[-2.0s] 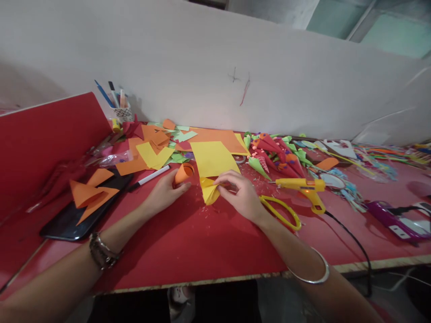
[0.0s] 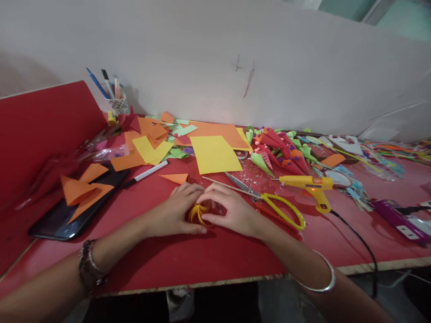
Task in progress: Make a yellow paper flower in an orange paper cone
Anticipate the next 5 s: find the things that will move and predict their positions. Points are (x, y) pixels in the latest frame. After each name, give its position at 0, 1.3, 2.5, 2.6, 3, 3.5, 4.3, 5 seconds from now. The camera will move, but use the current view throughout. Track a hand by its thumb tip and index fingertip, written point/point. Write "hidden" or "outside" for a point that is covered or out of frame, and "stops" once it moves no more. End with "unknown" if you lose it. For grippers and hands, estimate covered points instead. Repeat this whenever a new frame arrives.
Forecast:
yellow paper flower: (198, 213) (203, 210) (205, 208) (205, 207) (206, 203) (206, 203) (208, 200) (207, 198)
left hand: (209, 232)/(212, 203) (200, 225)/(208, 201) (202, 212)/(206, 202) (202, 210)/(205, 203) (200, 207)/(202, 199) (198, 205)/(202, 199) (196, 199)/(199, 198) (184, 197)/(188, 169)
right hand: (203, 217)/(198, 207) (202, 218)/(200, 209) (204, 216)/(201, 210) (205, 214)/(202, 210) (207, 211)/(198, 201) (206, 211)/(200, 203) (207, 207)/(201, 195) (209, 205)/(203, 198)

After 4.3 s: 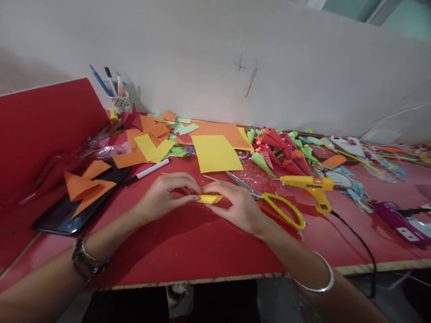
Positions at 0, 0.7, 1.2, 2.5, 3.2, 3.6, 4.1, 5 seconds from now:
orange paper cone: (179, 178) (180, 180) (189, 186) (193, 191) (194, 189) (195, 191) (197, 192) (192, 190)
yellow paper flower: (209, 198) (209, 196) (213, 188) (211, 191) (211, 190) (211, 192) (213, 193) (207, 189)
left hand: (198, 197)/(200, 195) (185, 195)/(190, 168) (188, 194)/(191, 191) (196, 198)/(197, 195) (193, 196)/(200, 188) (198, 201)/(203, 188) (200, 200)/(203, 190) (193, 198)/(197, 185)
right hand: (208, 205)/(202, 193) (210, 203)/(205, 196) (210, 196)/(210, 188) (207, 197)/(210, 196) (208, 197)/(210, 194) (209, 198)/(208, 190) (208, 198)/(209, 189) (212, 193)/(204, 183)

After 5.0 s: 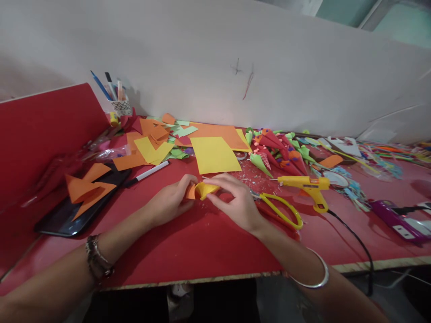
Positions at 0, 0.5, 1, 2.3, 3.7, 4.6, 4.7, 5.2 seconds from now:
orange paper cone: (191, 191) (189, 193) (186, 191) (184, 184) (189, 182) (191, 184) stops
yellow paper flower: (205, 189) (204, 193) (204, 192) (215, 177) (219, 172) (222, 170) (220, 173) (211, 179)
left hand: (192, 199)/(196, 187) (189, 201)/(195, 187) (187, 198)/(192, 186) (200, 191)/(198, 186) (192, 190)/(182, 158) (195, 190)/(193, 161) (196, 192)/(194, 161) (196, 194)/(195, 161)
right hand: (210, 194)/(203, 184) (214, 192)/(212, 194) (214, 191)/(213, 193) (222, 175)/(223, 174) (231, 169)/(224, 170) (224, 179)/(227, 169) (222, 182)/(225, 171) (217, 185)/(216, 178)

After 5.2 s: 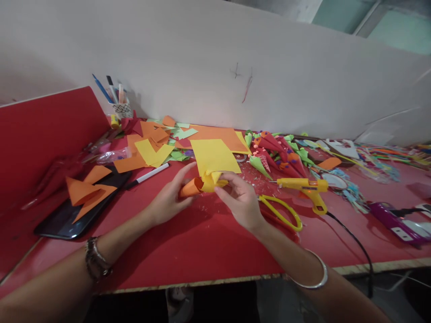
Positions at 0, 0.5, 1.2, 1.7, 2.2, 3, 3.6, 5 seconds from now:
right hand: (217, 187)/(216, 180) (215, 191)/(208, 186) (215, 190)/(214, 181) (214, 190)/(218, 182) (213, 194)/(223, 181) (215, 188)/(216, 181) (219, 182)/(220, 176) (213, 189)/(212, 182)

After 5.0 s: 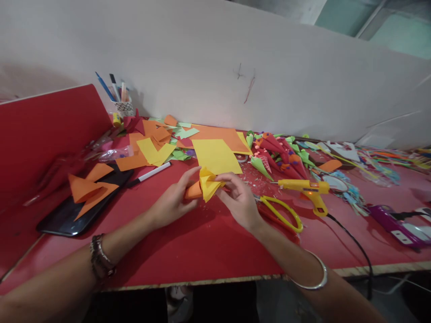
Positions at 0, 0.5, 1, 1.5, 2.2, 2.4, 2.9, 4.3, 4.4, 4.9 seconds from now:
yellow paper flower: (209, 184) (207, 188) (209, 189) (209, 185) (208, 188) (208, 187) (210, 188) (212, 189) stops
left hand: (197, 199)/(201, 168) (195, 202)/(201, 172) (196, 205)/(203, 175) (200, 203)/(203, 174) (198, 203)/(203, 172) (197, 202)/(203, 171) (199, 200)/(202, 173) (204, 202)/(203, 192) stops

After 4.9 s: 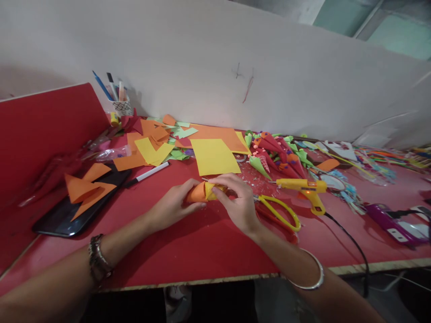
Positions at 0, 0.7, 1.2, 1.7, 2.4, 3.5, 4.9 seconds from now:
orange paper cone: (197, 193) (197, 195) (196, 197) (194, 200) (195, 200) (192, 193) (189, 199)
yellow paper flower: (211, 191) (212, 192) (211, 196) (209, 198) (214, 198) (209, 188) (203, 195)
left hand: (205, 203)/(202, 192) (205, 205)/(204, 190) (206, 209)/(204, 193) (206, 211)/(202, 203) (198, 209)/(200, 204) (193, 182)/(190, 206) (190, 186)/(184, 208)
right hand: (214, 187)/(207, 184) (214, 188)/(210, 186) (210, 195)/(206, 194) (208, 197)/(205, 195) (205, 201)/(207, 193) (219, 183)/(213, 182) (211, 194)/(211, 199)

